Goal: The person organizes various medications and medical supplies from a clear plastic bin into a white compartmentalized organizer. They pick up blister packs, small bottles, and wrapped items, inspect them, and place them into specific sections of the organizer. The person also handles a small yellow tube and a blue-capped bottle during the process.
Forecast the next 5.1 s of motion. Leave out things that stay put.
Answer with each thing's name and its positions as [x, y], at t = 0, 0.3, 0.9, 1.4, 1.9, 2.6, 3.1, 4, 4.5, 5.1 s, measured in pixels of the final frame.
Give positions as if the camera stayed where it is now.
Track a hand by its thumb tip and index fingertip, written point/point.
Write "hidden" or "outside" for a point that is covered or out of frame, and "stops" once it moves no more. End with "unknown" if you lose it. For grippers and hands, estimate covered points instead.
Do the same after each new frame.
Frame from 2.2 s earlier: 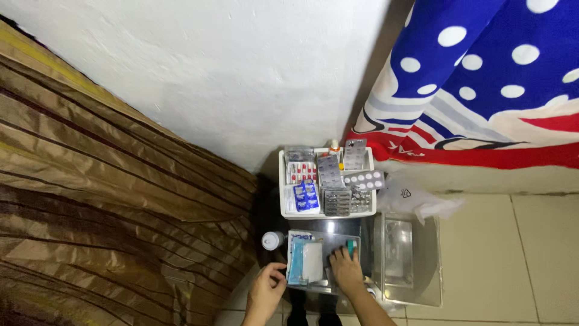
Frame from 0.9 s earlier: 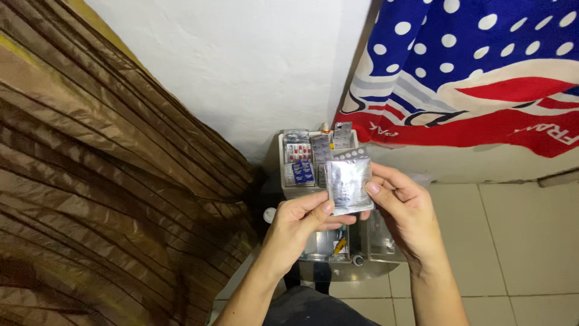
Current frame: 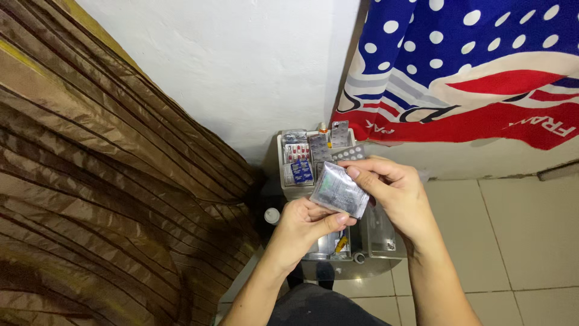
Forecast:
bunch of silver foil sachets: [340, 191] [341, 190] [333, 191] [332, 190] [325, 194] [315, 184] [319, 182] [386, 223] [378, 204] [378, 204]
small yellow bottle: [341, 245] [341, 245] [341, 245] [341, 245] [341, 245] [341, 245] [341, 245] [341, 245] [341, 245] [326, 233]
left hand: [345, 218]/[350, 206] [346, 218]/[351, 203] [352, 215]/[326, 169] [329, 202]/[323, 172] [324, 208]/[325, 175] [314, 179]/[310, 173] [313, 190]/[318, 181] [300, 233]/[296, 225] [307, 247]/[306, 237] [287, 269]/[287, 262]
right hand: [354, 173]/[344, 167] [352, 171]/[341, 167] [346, 183]/[340, 179] [346, 201]/[341, 177] [337, 193]/[334, 174] [332, 190]/[326, 180] [338, 183]/[333, 187] [388, 218]/[398, 214] [403, 242]/[410, 233] [332, 255]/[331, 253]

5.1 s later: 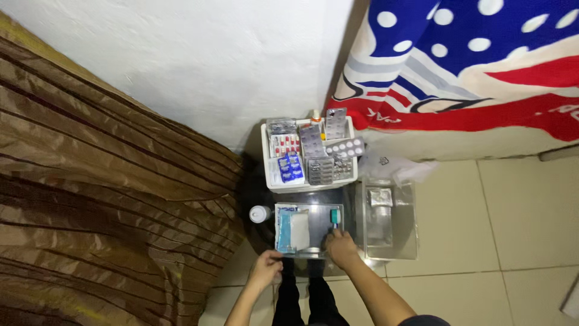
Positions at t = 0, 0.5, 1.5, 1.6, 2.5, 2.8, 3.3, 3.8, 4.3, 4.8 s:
small yellow bottle: [325, 229] [313, 219] [362, 297] [360, 297] [359, 152] [346, 110] [324, 108] hidden hidden hidden
small blue four-pill blister pack: hidden hidden hidden hidden [334, 234] [334, 234] [334, 234] [334, 234] [331, 227] [327, 218]
left hand: [282, 262]/[283, 254] [283, 252]/[284, 243] [337, 239]/[342, 220] [334, 237]/[337, 218] [282, 214]/[281, 198] [274, 227]/[275, 211] [275, 223]/[274, 210] [282, 221]/[282, 210] [286, 233]/[286, 222] [281, 247]/[280, 237]
right hand: [330, 246]/[330, 243] [316, 223]/[314, 217] [380, 269]/[345, 234] [380, 269]/[348, 234] [368, 153]/[363, 140] [334, 107]/[338, 103] [316, 109]/[325, 105] [331, 113]/[326, 101] [329, 239]/[326, 235] [329, 236]/[326, 233]

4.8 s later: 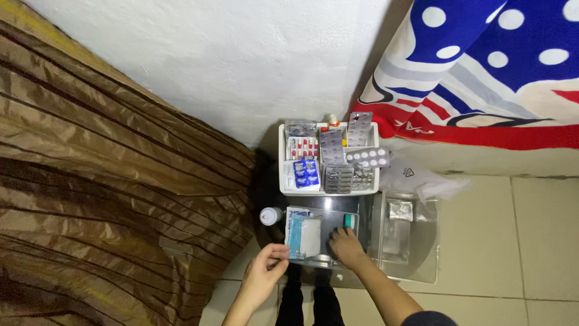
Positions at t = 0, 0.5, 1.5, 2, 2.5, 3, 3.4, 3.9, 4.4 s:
small blue four-pill blister pack: [342, 240] [339, 232] [375, 238] [379, 248] [378, 250] [370, 248] [371, 245] [413, 228] [404, 236]
left hand: [286, 263]/[287, 250] [320, 239]/[321, 223] [352, 247]/[357, 236] [355, 256]/[359, 243] [354, 258]/[358, 244] [349, 250]/[361, 250] [356, 248]/[364, 240] [316, 234]/[317, 212] [295, 235]/[296, 216]
right hand: [338, 249]/[334, 245] [355, 228]/[348, 222] [396, 231]/[382, 221] [402, 238]/[384, 227] [397, 235]/[380, 225] [380, 226]/[380, 232] [382, 223]/[375, 227] [421, 226]/[422, 220] [409, 236]/[412, 229]

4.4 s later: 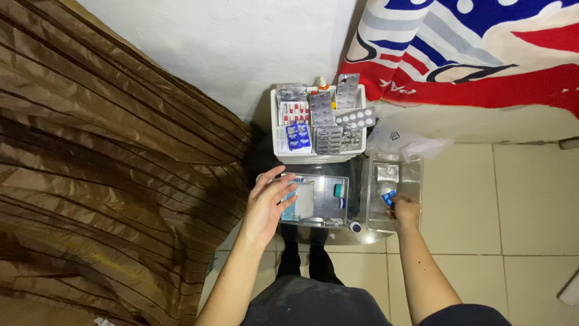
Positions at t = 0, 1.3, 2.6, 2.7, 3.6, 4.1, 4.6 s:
small blue four-pill blister pack: [389, 197] [378, 191] stops
crumpled white wrapper: hidden [322, 205] [329, 192] [333, 195] [330, 195] [332, 200] [344, 206]
left hand: [282, 182]/[283, 168] [263, 202]/[267, 193] [321, 195]/[323, 178] [323, 197]/[326, 180] [314, 184]/[311, 184] [335, 204]/[337, 198] [337, 215]/[334, 196]
right hand: [394, 198]/[397, 193] [326, 207]/[327, 206] [329, 193]/[331, 186] [336, 193]/[331, 188] [345, 195]/[349, 197] [339, 196]/[343, 195] [355, 199]/[356, 195]

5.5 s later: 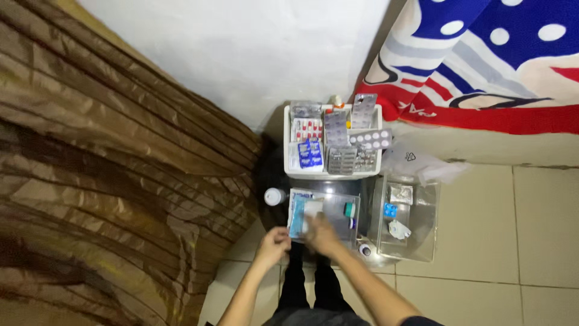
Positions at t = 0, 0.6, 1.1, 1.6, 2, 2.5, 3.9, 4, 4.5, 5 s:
small teal jar: [349, 209] [349, 209] [349, 209] [340, 208] [334, 207] [339, 205] stops
small dark-capped dropper bottle: [365, 250] [365, 250] [365, 250] [365, 250] [365, 250] [365, 250] [342, 231] [350, 232] stops
left hand: [289, 241]/[288, 230] [291, 235]/[283, 219] [296, 227]/[284, 207] [292, 233]/[283, 213] [293, 233]/[285, 214] [290, 237]/[284, 222] [292, 256]/[303, 241] [290, 257]/[300, 240] [288, 257]/[296, 240] [306, 227]/[311, 213]
right hand: [299, 233]/[301, 210] [316, 223]/[332, 206] [311, 224]/[309, 203] [336, 217]/[334, 213] [337, 210]/[336, 197] [327, 226]/[324, 216] [334, 237]/[345, 222] [338, 236]/[347, 218] [348, 246]/[358, 237] [354, 207]/[358, 197]

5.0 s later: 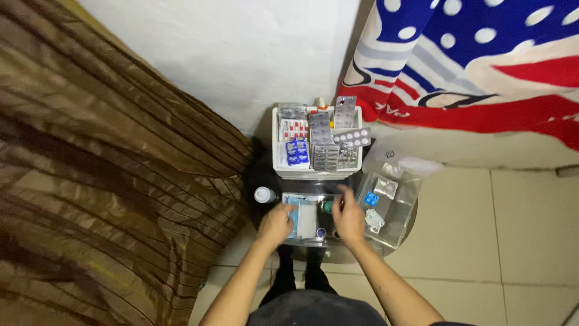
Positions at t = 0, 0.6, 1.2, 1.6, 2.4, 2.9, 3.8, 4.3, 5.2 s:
empty clear plastic drawer: [317, 176] [322, 170] [309, 172] [309, 181] [315, 211] [319, 213] [309, 227] [310, 303] [310, 303]
stack of silver blister packs: [325, 158] [325, 158] [325, 158] [325, 158] [325, 158] [325, 158] [326, 154] [313, 186] [309, 179]
left hand: [289, 222]/[294, 208] [290, 197]/[289, 180] [260, 198]/[263, 183] [268, 200]/[267, 182] [280, 203]/[277, 185] [288, 203]/[287, 185] [295, 205]/[287, 177] [294, 181]/[328, 183] [300, 196]/[299, 180]
right hand: [335, 200]/[339, 189] [325, 176]/[324, 166] [311, 177]/[309, 178] [312, 194]/[310, 196] [336, 172]/[339, 174] [331, 167]/[332, 148] [329, 173]/[330, 156] [317, 199]/[307, 174] [336, 186]/[330, 176]

